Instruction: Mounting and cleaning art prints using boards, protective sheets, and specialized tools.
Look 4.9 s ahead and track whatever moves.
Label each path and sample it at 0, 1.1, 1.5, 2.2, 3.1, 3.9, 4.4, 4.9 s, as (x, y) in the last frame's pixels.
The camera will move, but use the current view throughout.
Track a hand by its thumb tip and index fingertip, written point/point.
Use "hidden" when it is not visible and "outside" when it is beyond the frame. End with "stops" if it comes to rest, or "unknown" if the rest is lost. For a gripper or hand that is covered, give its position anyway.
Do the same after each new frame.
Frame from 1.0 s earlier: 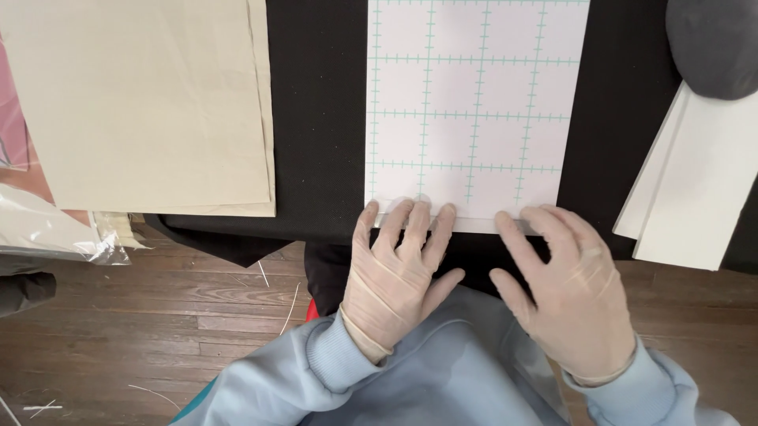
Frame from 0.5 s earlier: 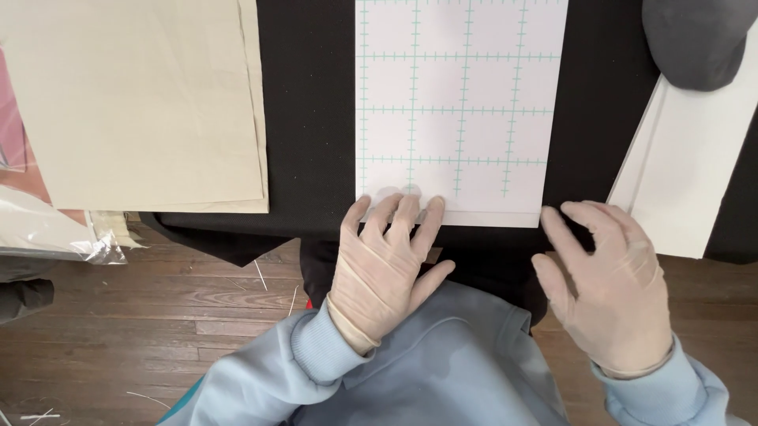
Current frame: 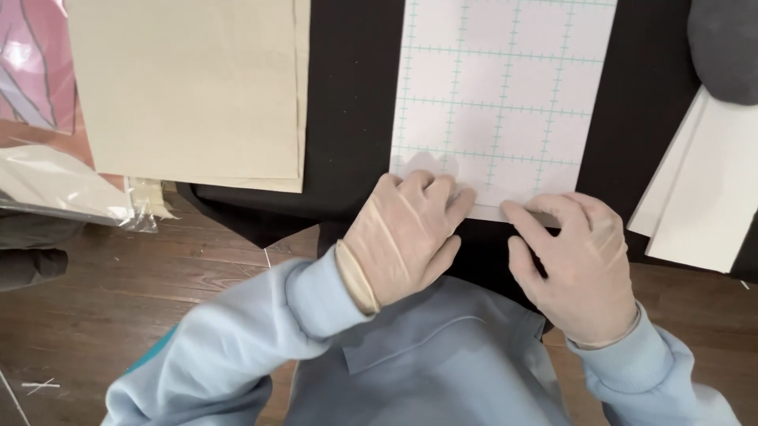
white board with green grid: (500, 89) (500, 89) (500, 89) (494, 70) (500, 52) outside outside (479, 77)
white rectangular strip: (714, 178) (714, 178) (714, 178) (714, 178) (714, 178) outside (478, 197) (473, 222)
left hand: (454, 242)/(465, 187) (473, 192)/(466, 166) (455, 198)/(469, 168) (478, 266)/(482, 219) (436, 188)/(443, 139) (241, 82)/(257, 48) (399, 69)/outside (421, 135)/(381, 65)
right hand: (519, 236)/(509, 207) (418, 233)/(411, 204) (399, 248)/(382, 217) outside (527, 237)/(545, 168) (754, 328)/outside (573, 237)/(542, 200) (537, 232)/(540, 185)

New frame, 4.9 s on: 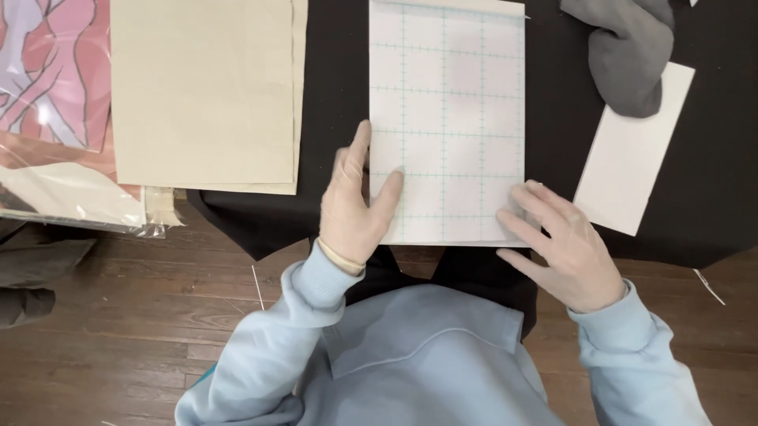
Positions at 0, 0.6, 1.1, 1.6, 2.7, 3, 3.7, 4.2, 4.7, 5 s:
white board with green grid: (448, 124) (456, 130) (458, 135) (462, 136) (467, 138) (453, 136) (454, 137) (470, 138) (505, 121) (505, 121)
white rectangular strip: (450, 245) (533, 197) (534, 199) (518, 224) (355, 222) (357, 221) (360, 188) stops
left hand: (402, 170)/(368, 115) (386, 243)/(392, 194) (391, 243)/(392, 199) (372, 253)/(366, 187) (336, 200)/(344, 174) (346, 200)/(359, 172) (390, 248)/(389, 201) (388, 254)/(385, 201) (108, 88)/(64, 61) (173, 145)/(104, 115)
right hand: (505, 253)/(503, 211) (505, 254)/(505, 221) (506, 251)/(512, 224) (509, 261)/(510, 234) (510, 266)/(511, 235) (510, 262)/(511, 229) (513, 261)/(514, 227) (517, 268)/(518, 230) (537, 166)/(530, 132) outside

